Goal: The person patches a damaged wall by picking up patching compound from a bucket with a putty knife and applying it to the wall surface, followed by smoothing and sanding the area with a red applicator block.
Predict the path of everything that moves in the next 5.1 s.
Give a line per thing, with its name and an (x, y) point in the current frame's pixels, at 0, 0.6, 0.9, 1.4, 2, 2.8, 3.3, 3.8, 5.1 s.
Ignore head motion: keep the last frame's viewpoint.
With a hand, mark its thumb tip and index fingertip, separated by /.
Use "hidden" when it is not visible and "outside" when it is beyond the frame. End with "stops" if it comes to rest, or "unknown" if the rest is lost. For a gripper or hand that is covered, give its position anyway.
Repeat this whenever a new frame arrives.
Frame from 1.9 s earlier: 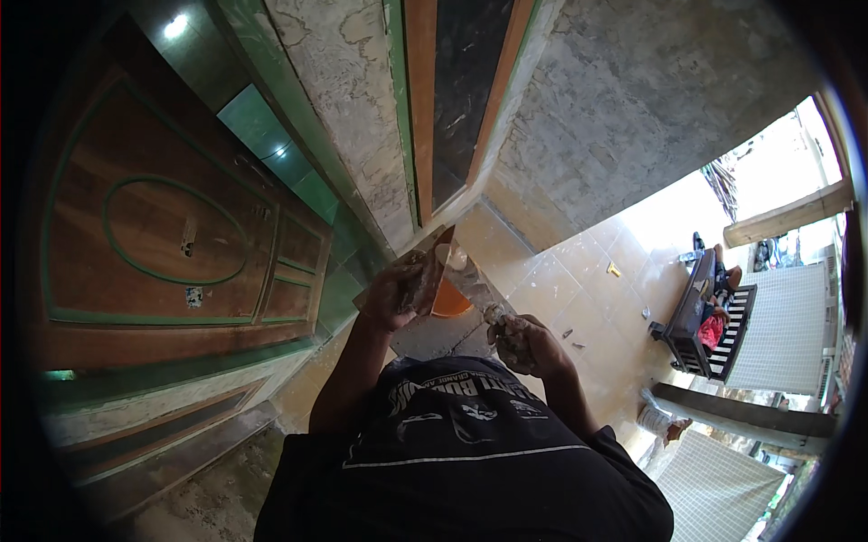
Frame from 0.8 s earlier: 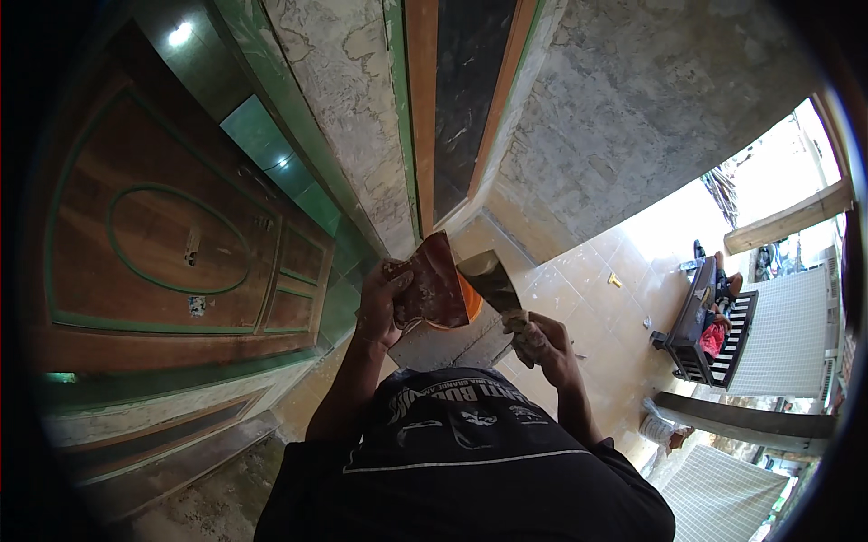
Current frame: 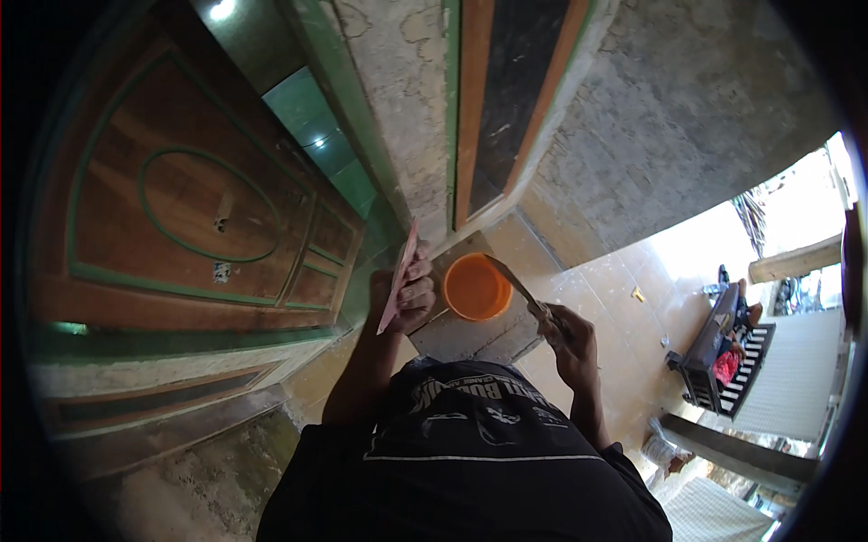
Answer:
red plastic scraper: (400, 278) (458, 282) (434, 261) (466, 275) (462, 310) (448, 265) (476, 278) (482, 317) (423, 250)
metal putty knife: (526, 297) (529, 278) (514, 308) (516, 301) (514, 291) (520, 313) (519, 303) (530, 278) (514, 281)
left hand: (405, 255)/(418, 254) (433, 270)/(435, 262) (411, 259)/(402, 242) (453, 282)/(445, 281) (446, 284)/(438, 276) (420, 262)/(413, 254) (460, 286)/(454, 280) (460, 291)/(452, 280) (382, 244)/(388, 234)
right hand: (539, 329)/(543, 310) (538, 313)/(530, 305) (549, 327)/(526, 349) (547, 321)/(527, 344) (534, 316)/(543, 295) (552, 333)/(526, 351) (550, 321)/(525, 345) (547, 315)/(518, 308) (539, 314)/(503, 309)

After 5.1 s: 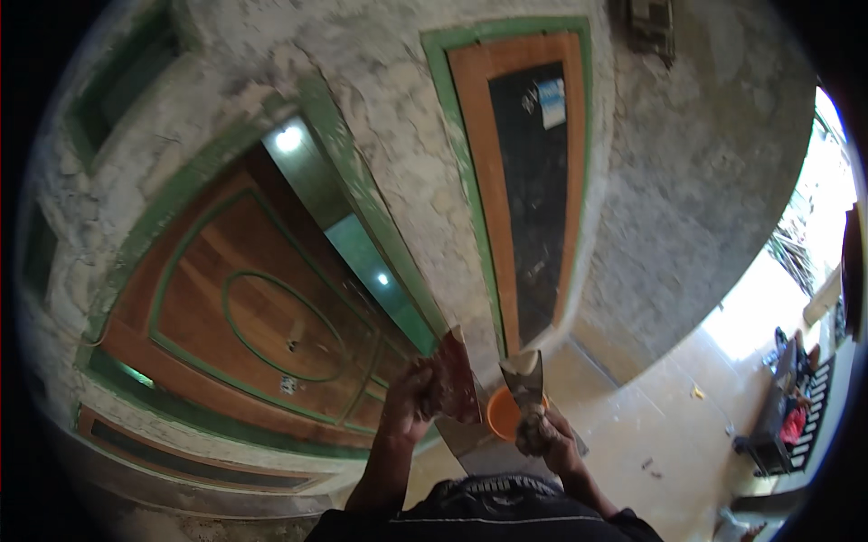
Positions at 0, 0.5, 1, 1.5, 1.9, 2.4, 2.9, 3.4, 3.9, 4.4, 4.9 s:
red plastic scraper: (454, 377) (355, 301) (262, 173) outside (243, 4) outside (236, 12) (303, 150) (397, 249) (389, 278) (439, 363)
metal putty knife: (528, 398) (536, 376) (534, 361) (525, 364) (527, 362) (535, 358) (540, 357) (534, 353) (539, 369) (528, 362) (497, 333)
left hand: (423, 372)/(429, 365) (328, 300)/(336, 281) (238, 211)/(239, 187) (217, 50)/(227, 4) (240, 50)/(265, 9) (227, 40)/outside (214, 62)/(251, 20) (258, 161)/(234, 106) (323, 242)/(338, 211) (359, 310)/(361, 298) (401, 359)/(408, 340)
right hand: (547, 422)/(521, 421) (553, 404)/(528, 406) (545, 384)/(529, 390) (542, 385)/(526, 390) (541, 384)/(525, 388) (546, 383)/(531, 387) (552, 381)/(536, 385) (554, 377)/(540, 389) (558, 390)/(544, 402) (552, 385)/(532, 396) (510, 362)/(505, 341)

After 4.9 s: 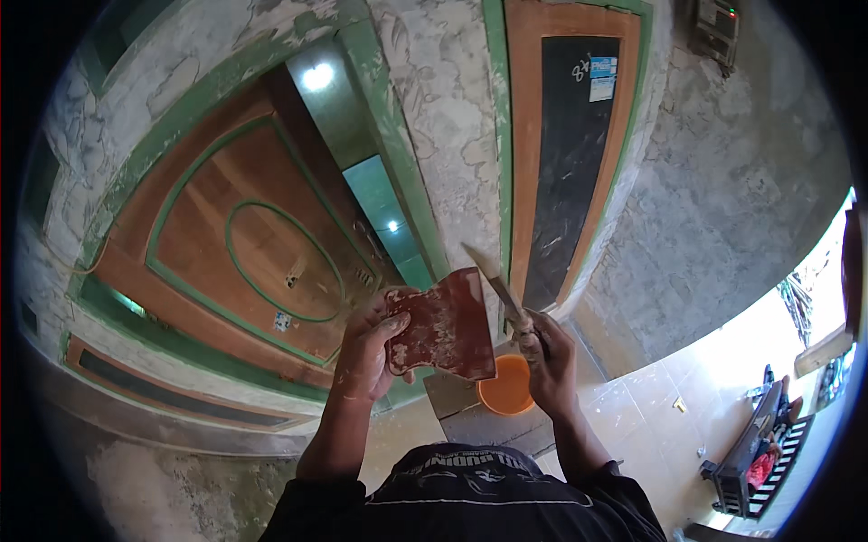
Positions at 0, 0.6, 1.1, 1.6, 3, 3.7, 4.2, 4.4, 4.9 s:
red plastic scraper: (443, 327) (405, 305) (460, 334) (432, 371) (437, 366) (438, 382) (427, 353) (415, 342) (406, 322)
metal putty knife: (511, 304) (521, 349) (508, 370) (521, 345) (499, 339) (509, 339) (488, 341) stops
left hand: (403, 315)/(414, 296) (373, 307)/(372, 286) (420, 366)/(442, 358) (393, 358)/(396, 341) (401, 350)/(403, 334) (403, 357)/(411, 339) (390, 337)/(390, 316) (376, 353)/(378, 333) (401, 377)/(411, 370)
right hand: (519, 338)/(517, 313) (554, 369)/(530, 379) (540, 371)/(512, 394) (547, 373)/(518, 377) (522, 377)/(492, 370) (534, 374)/(499, 378) (521, 366)/(494, 380) (520, 367)/(494, 383) (528, 367)/(502, 390)

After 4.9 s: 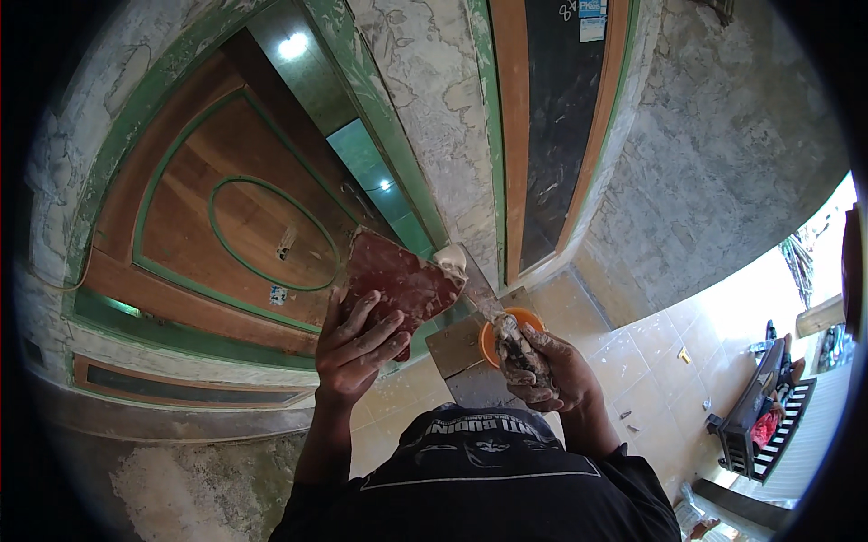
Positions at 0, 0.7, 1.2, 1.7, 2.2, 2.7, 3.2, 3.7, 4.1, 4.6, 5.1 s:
red plastic scraper: (396, 282) (417, 325) (408, 285) (446, 308) (438, 341) (437, 315) (443, 323) (426, 320) (405, 305) hidden outside
metal putty knife: (487, 304) (493, 318) (504, 325) (506, 331) (517, 302) (515, 309) (503, 313) (500, 312) (509, 313) (517, 293) (515, 275)
left hand: (396, 343)/(406, 334) (388, 312)/(395, 292) (376, 302)/(369, 286) (416, 345)/(432, 331) (396, 331)/(394, 313) (400, 316)/(395, 294) (402, 313)/(400, 293) (393, 311)/(394, 291) (364, 301)/(370, 281) unknown
right hand: (532, 323)/(505, 349) (526, 336)/(526, 309) (542, 345)/(516, 369) (540, 338)/(518, 363) (549, 330)/(519, 344) (535, 342)/(506, 336) (522, 347)/(497, 348) (533, 353)/(496, 356) (545, 347)/(510, 360) (543, 320)/(518, 326) (539, 299)/(512, 308)

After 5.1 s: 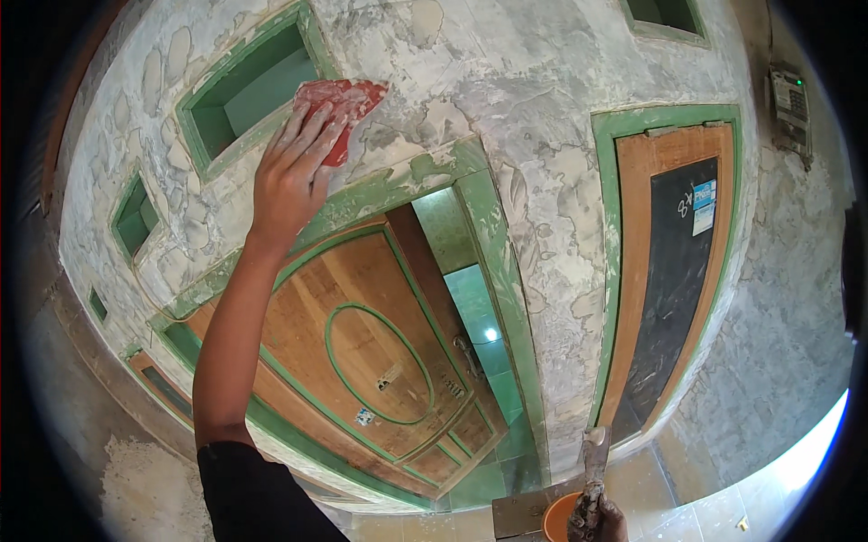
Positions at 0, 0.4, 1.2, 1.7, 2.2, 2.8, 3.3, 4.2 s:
red plastic scraper: (338, 111) (357, 102) (367, 101) (334, 206) (509, 483) (494, 471) (507, 488) (461, 461)
metal putty knife: (594, 472) (586, 470) (589, 473) (601, 467) (582, 445) (570, 478) (560, 462) (556, 474)
left hand: (313, 160)/(339, 119) (351, 152)/(373, 100) (358, 139)/(387, 108) (315, 253)/(322, 230) (479, 455)/(486, 444) (451, 467)/(451, 448) (474, 472)/(480, 461) (424, 460)/(424, 443)
right hand: (608, 495)/(582, 499) (601, 492)/(577, 497) (605, 493)/(581, 501) (614, 493)/(590, 502) (600, 483)/(563, 472) (587, 514)/(554, 503) (576, 503)/(550, 498) (587, 501)/(541, 514)

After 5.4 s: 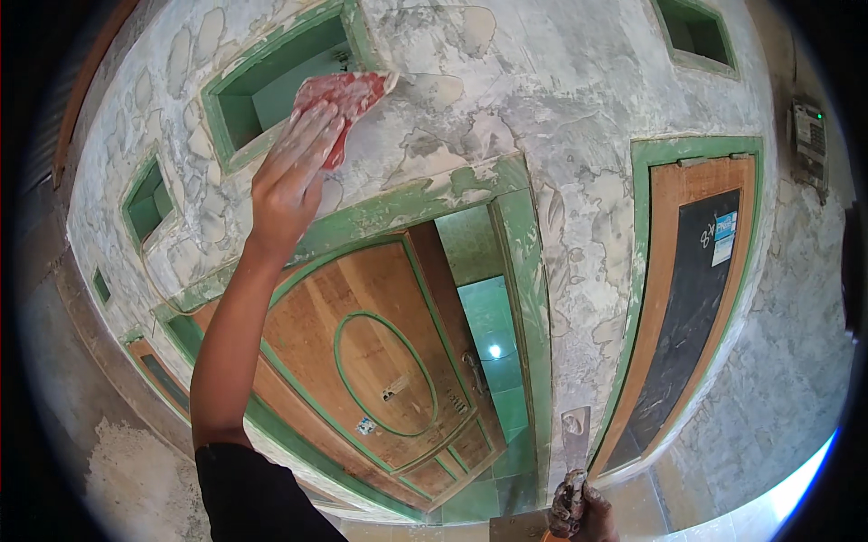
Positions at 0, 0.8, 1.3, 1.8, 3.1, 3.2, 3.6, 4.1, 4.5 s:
red plastic scraper: (339, 107) (330, 57) (359, 70) (325, 88) (362, 84) (372, 89) (431, 236) (518, 360) (526, 404)
metal putty knife: (575, 458) (590, 460) (594, 460) (590, 463) (613, 473) (613, 474) (608, 460) (581, 445) (624, 446)
left hand: (316, 155)/(338, 115) (304, 117)/(311, 67) (350, 125)/(367, 77) (310, 135)/(337, 93) (355, 143)/(377, 102) (359, 145)/(384, 108) (411, 306)/(432, 295) (489, 428)/(518, 425) (480, 426)/(503, 417)
right hand: (593, 482)/(569, 488) (600, 485)/(579, 490) (604, 485)/(584, 490) (603, 486)/(582, 492) (620, 500)/(595, 501) (621, 504)/(597, 504) (617, 499)/(594, 493) (597, 490)/(616, 459) (619, 492)/(645, 465)

